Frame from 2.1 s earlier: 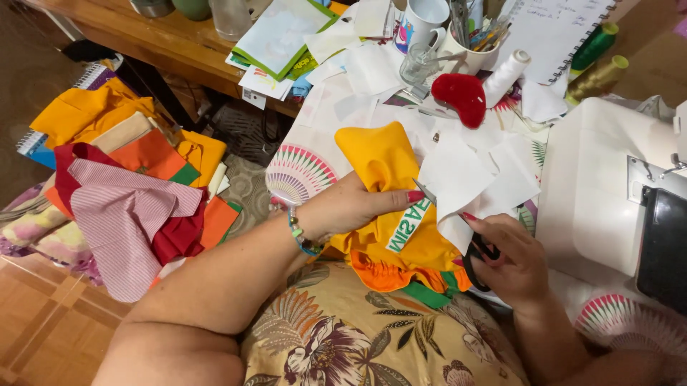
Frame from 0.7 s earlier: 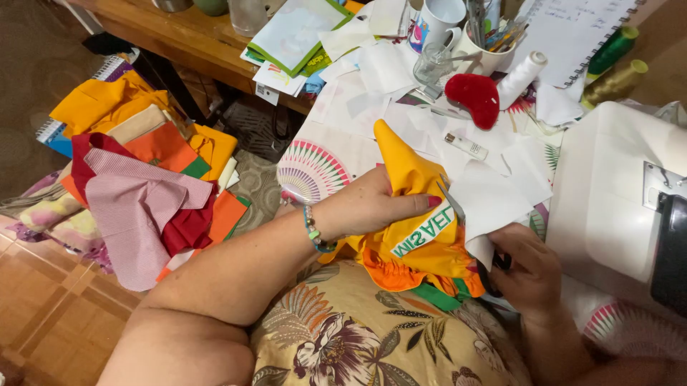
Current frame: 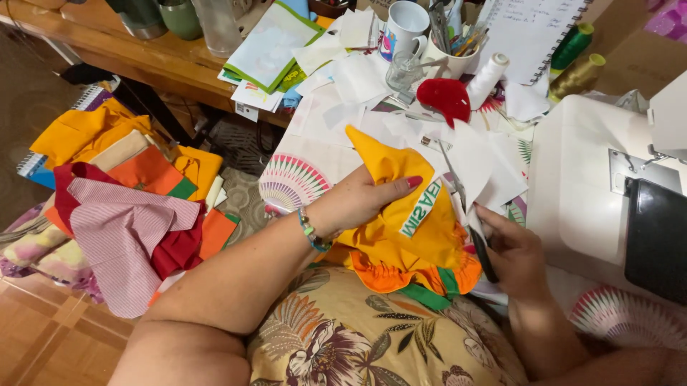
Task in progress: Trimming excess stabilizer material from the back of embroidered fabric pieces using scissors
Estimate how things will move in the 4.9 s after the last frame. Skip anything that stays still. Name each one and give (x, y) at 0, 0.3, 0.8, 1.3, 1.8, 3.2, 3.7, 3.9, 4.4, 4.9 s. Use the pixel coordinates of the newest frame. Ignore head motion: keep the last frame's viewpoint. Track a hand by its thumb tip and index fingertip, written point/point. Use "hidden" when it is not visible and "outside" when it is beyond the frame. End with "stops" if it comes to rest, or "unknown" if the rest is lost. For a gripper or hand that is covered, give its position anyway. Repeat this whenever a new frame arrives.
yellow cap embroidered MISAEL: (410, 218) (406, 215) (400, 220) (402, 220) (396, 213) (389, 219) (387, 224) (387, 229) (376, 203) (353, 211)
black-handled scissors: (468, 212) (465, 212) (455, 214) (451, 202) (492, 180) (503, 196) (477, 211) (463, 201) (450, 180) (447, 230)
left hand: (424, 190)/(429, 183) (417, 178)/(423, 172) (417, 175)/(417, 160) (418, 179)/(420, 166) (400, 186)/(414, 178) (344, 239)/(361, 232) (370, 233)/(381, 209) (380, 230)/(387, 216) (364, 202)/(372, 182) (353, 191)/(363, 180)
right hand: (464, 249)/(473, 223) (464, 242)/(471, 240) (445, 245)/(457, 203) (449, 238)/(454, 193) (522, 199)/(472, 185) (442, 220)/(469, 201) (431, 230)/(450, 212) (417, 222)/(442, 201) (447, 211)/(461, 180) (467, 245)/(461, 220)

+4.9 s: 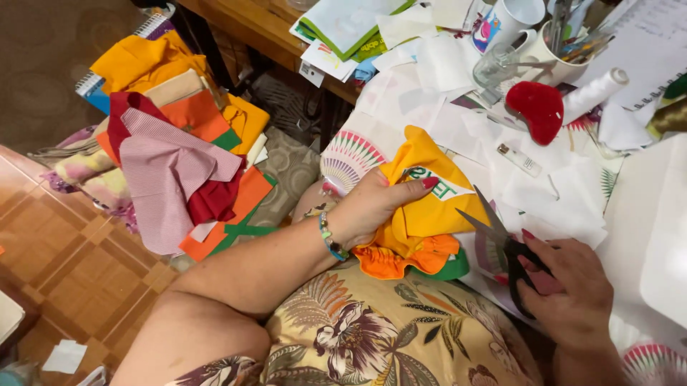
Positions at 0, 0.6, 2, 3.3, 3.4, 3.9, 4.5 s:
yellow cap embroidered MISAEL: (421, 206) (422, 214) (427, 220) (427, 228) (425, 231) (424, 228) (415, 215)
black-handled scissors: (507, 244) (496, 248) (493, 246) (486, 243) (487, 244) (484, 243) (524, 207)
left hand: (428, 186)/(438, 174) (433, 203)/(447, 185) (440, 219)/(444, 210) (438, 217)/(448, 209) (439, 217)/(450, 209) (436, 215)/(448, 207) (414, 196)/(428, 188)
right hand: (524, 264)/(529, 238) (511, 266)/(520, 244) (508, 277)/(503, 244) (499, 265)/(504, 241) (500, 266)/(504, 242) (496, 263)/(497, 237) (519, 234)/(535, 205)

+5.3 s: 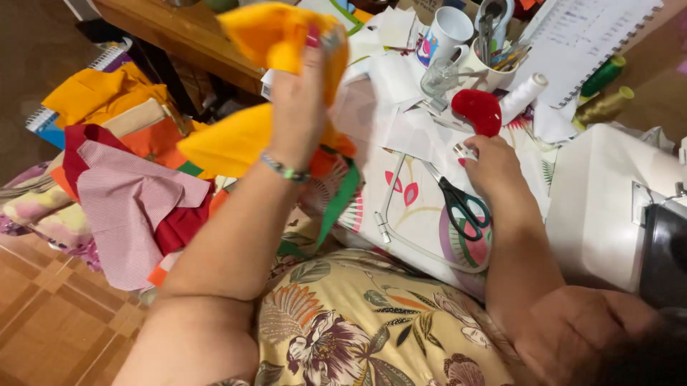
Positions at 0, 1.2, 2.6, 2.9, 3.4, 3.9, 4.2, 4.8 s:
yellow cap embroidered MISAEL: (274, 96) (377, 139) (401, 143) (401, 142) (406, 143) (405, 145) (407, 145) (394, 151)
white lighter: (467, 152) (463, 161) (462, 168) (456, 171) (472, 166) (472, 164) (474, 161) hidden
left hand: (314, 48)/(318, 49) (415, 149)/(422, 128) (433, 154)/(448, 172) (437, 161)/(451, 168) (434, 158)/(448, 146) (430, 160)/(443, 141) (430, 160)/(443, 142) (370, 128)/(389, 132)
right hand: (465, 160)/(466, 145) (474, 141)/(433, 152) (451, 144)/(433, 177) (447, 151)/(429, 178) (463, 143)/(442, 168) (468, 139)/(445, 166) (469, 141)/(446, 167) (502, 128)/(478, 147)

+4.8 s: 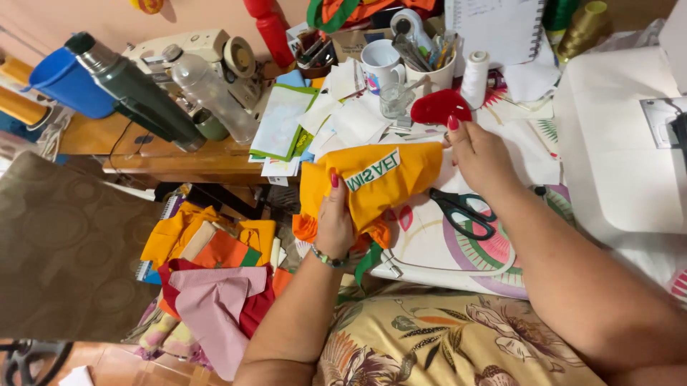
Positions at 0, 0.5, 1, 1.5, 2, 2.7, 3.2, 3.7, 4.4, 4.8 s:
yellow cap embroidered MISAEL: (370, 188) (342, 209) (342, 233) (337, 237) (326, 211) (337, 218) (332, 223) (253, 266) (325, 231) (355, 228)
left hand: (338, 180)/(359, 173) (305, 190)/(318, 177) (294, 212)/(308, 197) (295, 208)/(312, 195) (272, 198)/(285, 186) (288, 197)/(302, 186) (315, 205)/(328, 194) (316, 302)/(345, 280) (305, 241)/(335, 219) (358, 214)/(367, 209)
right hand: (452, 124)/(447, 147) (401, 175)/(398, 156) (356, 236)/(366, 198) (357, 231)/(358, 217) (384, 186)/(371, 162) (369, 187)/(372, 182) (344, 175)/(330, 138) (244, 269)/(243, 258) (391, 250)/(391, 252) (390, 281)/(399, 284)

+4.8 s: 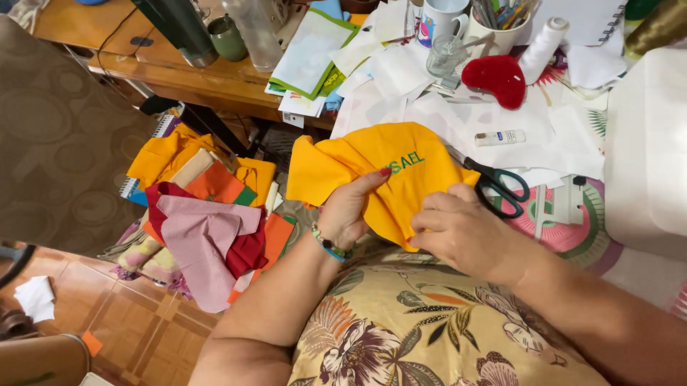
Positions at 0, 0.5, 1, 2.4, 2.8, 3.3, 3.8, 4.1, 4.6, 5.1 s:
yellow cap embroidered MISAEL: (386, 180) (391, 171) (372, 97) (385, 120) (382, 117) (385, 113) (384, 113) (387, 111) (399, 123) (398, 125)
black-handled scissors: (485, 178) (483, 167) (483, 171) (467, 115) (464, 119) (481, 112) (459, 129) (465, 119) (477, 97) (479, 98)
left hand: (394, 166)/(399, 164) (389, 143)/(398, 139) (363, 101)/(352, 80) (422, 138)/(421, 126) (417, 123)/(418, 110) (426, 134)/(416, 107) (420, 135)/(412, 111) (430, 118)/(422, 105) (445, 122)/(442, 123) (448, 117)/(441, 124)
right hand: (415, 239)/(422, 244) (492, 199)/(491, 182) (506, 197)/(502, 174) (465, 166)/(473, 130) (461, 172)/(469, 134) (470, 159)/(483, 126) (456, 178)/(464, 144) (464, 170)/(471, 135) (467, 148)/(484, 108) (467, 150)/(486, 110)

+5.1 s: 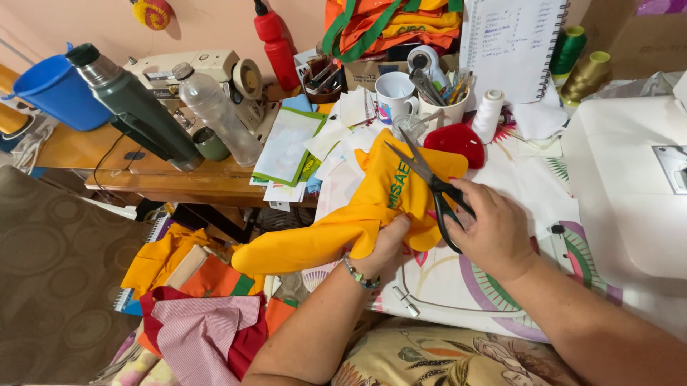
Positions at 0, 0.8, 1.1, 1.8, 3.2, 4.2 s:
black-handled scissors: (436, 186) (443, 216) (439, 220) (437, 224) (435, 217) (439, 211)
left hand: (418, 193)/(416, 195) (382, 202)/(390, 168) (381, 204)/(397, 174) (383, 204)/(402, 178) (391, 212)/(407, 193) (388, 211)/(400, 185)
right hand: (445, 216)/(452, 180) (463, 242)/(442, 222) (457, 245)/(435, 226) (452, 254)/(442, 222) (457, 238)/(441, 209) (464, 228)/(451, 201)

